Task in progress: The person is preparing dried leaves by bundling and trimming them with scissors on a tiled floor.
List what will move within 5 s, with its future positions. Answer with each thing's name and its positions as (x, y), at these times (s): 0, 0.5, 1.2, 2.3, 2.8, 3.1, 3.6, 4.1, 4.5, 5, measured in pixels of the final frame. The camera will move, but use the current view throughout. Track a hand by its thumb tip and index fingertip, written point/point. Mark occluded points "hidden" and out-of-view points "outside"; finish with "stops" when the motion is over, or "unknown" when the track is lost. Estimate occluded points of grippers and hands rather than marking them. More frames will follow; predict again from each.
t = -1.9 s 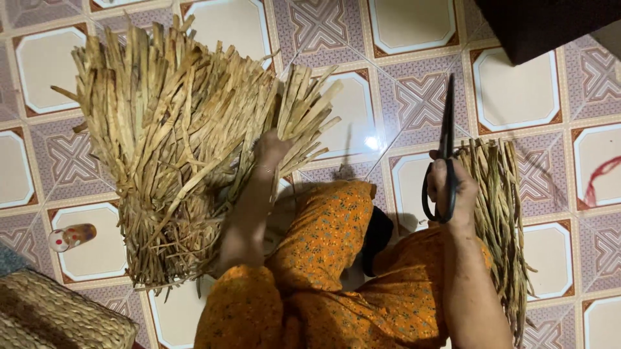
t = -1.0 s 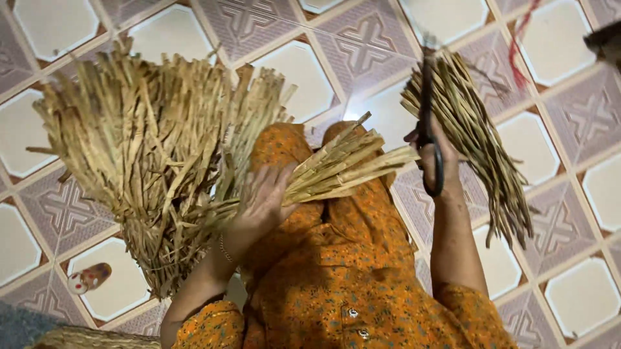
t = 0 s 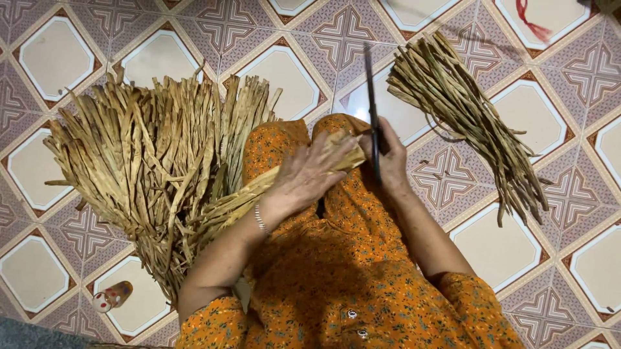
black scissors: (375, 126) (391, 160) (401, 133) (357, 136) (324, 157) (321, 155) (335, 136) (343, 144) (338, 150) (356, 146)
bunch of dried leaves: (277, 184) (279, 184) (213, 136) hidden hidden hidden (45, 14) outside (77, 29) (85, 42)
left hand: (346, 176)/(349, 140) (322, 199)/(303, 135) (223, 132)/(219, 120) unknown
right hand: (361, 140)/(375, 119) (382, 164)/(383, 146) (392, 148)/(393, 133) (359, 148)/(351, 142) (341, 164)/(311, 147) (343, 160)/(306, 146) (343, 144)/(320, 134) (357, 163)/(330, 129) (356, 181)/(325, 132) (363, 157)/(338, 145)

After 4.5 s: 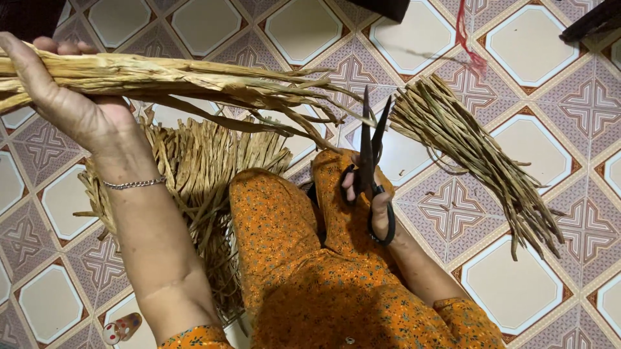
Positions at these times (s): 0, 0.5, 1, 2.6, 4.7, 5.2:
black scissors: (368, 173) (384, 169) (368, 182) (392, 195) (355, 139) (345, 125)
left hand: (6, 49)/(39, 55) (10, 60)/(49, 72) outside/(18, 55) unknown
right hand: (388, 201)/(353, 157) (392, 180)/(365, 169) (377, 188)/(357, 177) (426, 188)/(370, 190) (341, 160)/(364, 140) (338, 139)/(355, 134)

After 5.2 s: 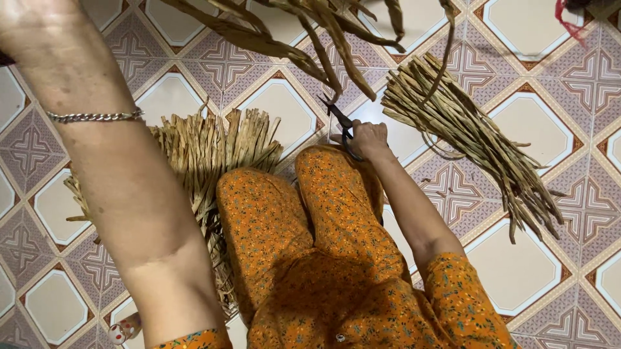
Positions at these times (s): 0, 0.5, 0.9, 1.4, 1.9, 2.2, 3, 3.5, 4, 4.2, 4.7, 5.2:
black scissors: (344, 124) (372, 168) (401, 162) (506, 236) (498, 233) (480, 194) (492, 143) (485, 107) (469, 103) (471, 103) (454, 103) (486, 101)
bunch of dried leaves: hidden hidden (352, 8) (450, 138) (469, 139) (476, 136) hidden hidden hidden hidden hidden hidden
bunch of dried leaves: hidden hidden hidden hidden hidden hidden (293, 144) (304, 151) (309, 158) (311, 158) (327, 149) (287, 72)
right hand: (338, 138)/(355, 132) (359, 171)/(371, 172) (393, 161)/(392, 156) (504, 218)/(508, 219) (491, 224)/(494, 236) (473, 190)/(471, 195) (484, 140)/(484, 151) (482, 113)/(482, 127) (479, 127)/(478, 134) (474, 124)/(472, 129) (453, 112)/(453, 116) (481, 112)/(479, 121)

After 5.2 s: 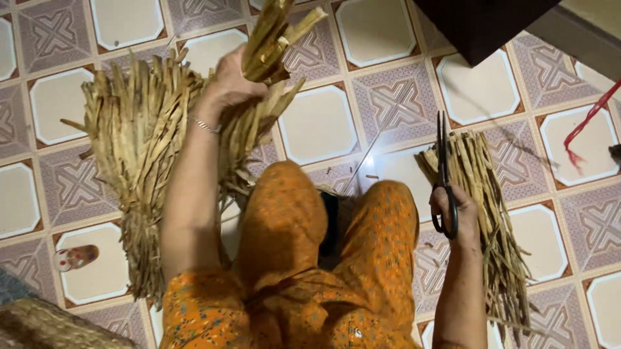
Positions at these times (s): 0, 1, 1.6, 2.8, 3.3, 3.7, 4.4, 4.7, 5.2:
black scissors: (444, 179) (393, 216) (390, 225) (392, 202) (372, 213) (377, 208) (377, 198) (346, 219) (387, 221)
bunch of dried leaves: (254, 82) (285, 186) (273, 188) (270, 193) (264, 194) (267, 189) (215, 25) (164, 53) (163, 124)
left hand: (271, 99)/(266, 53) (325, 217)/(342, 155) (336, 212)/(340, 151) (305, 224)/(325, 161) (308, 222)/(326, 162) (293, 192)/(317, 155) (238, 16)/outside (133, 19)/outside (61, 107)/(73, 94)
right hand: (435, 189)/(432, 195) (384, 215)/(394, 191) (380, 227)/(396, 199) (379, 215)/(390, 191) (367, 229)/(375, 199) (372, 225)/(379, 198) (384, 217)/(368, 193) (347, 247)/(343, 205) (403, 232)/(373, 217)

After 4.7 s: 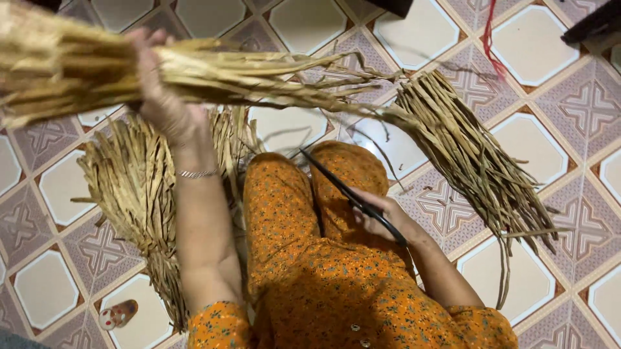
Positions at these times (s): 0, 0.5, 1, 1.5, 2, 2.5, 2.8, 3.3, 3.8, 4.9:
black scissors: (357, 199) (396, 194) (390, 193) (395, 181) (406, 170) (406, 195) (412, 193) (426, 215) (415, 206) (404, 209)
bunch of dried leaves: (175, 76) (182, 139) (190, 157) (203, 162) (212, 166) (216, 170) (220, 177) (216, 184) stops
left hand: (150, 46)/(145, 35) (100, 131)/(108, 122) (98, 158)/(110, 148) (111, 162)/(103, 144) (123, 166)/(122, 154) (119, 175)/(125, 160) (119, 182)/(125, 162) (117, 182)/(118, 157) (117, 181)/(119, 156) (124, 177)/(121, 152)
right hand: (363, 222)/(353, 189) (412, 197)/(383, 195) (401, 198)/(379, 200) (406, 184)/(386, 196) (409, 172)/(392, 172) (415, 202)/(401, 192) (421, 199)/(403, 192) (437, 228)/(418, 215) (418, 216)/(404, 207) (403, 217)/(400, 206)

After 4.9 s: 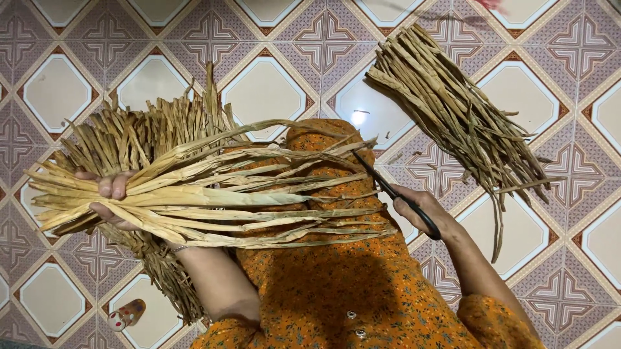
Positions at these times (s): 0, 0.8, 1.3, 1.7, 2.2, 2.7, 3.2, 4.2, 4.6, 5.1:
black scissors: (395, 194) (417, 191) (353, 196) (350, 183) (375, 161) (391, 165) (349, 170) (376, 173) (372, 165) (379, 156)
bunch of dried leaves: (194, 194) (180, 143) (187, 157) (188, 164) (194, 171) (193, 168) (191, 172) (179, 134) (185, 144) (180, 139)
left hand: (93, 205)/(84, 178) (75, 163)/(94, 154) (87, 180)/(102, 168) (95, 182)/(100, 170) (96, 191)/(107, 185) (95, 189)/(106, 181) (103, 185)/(118, 178) (68, 164)/(91, 153) (77, 173)/(99, 162) (76, 161)/(95, 154)
right hand: (395, 203)/(391, 190) (434, 204)/(401, 178) (381, 186)/(332, 198) (379, 183)/(329, 182) (390, 171)/(362, 152) (391, 179)/(377, 155) (344, 186)/(343, 162) (396, 177)/(359, 167) (375, 178)/(359, 168) (384, 163)/(365, 160)

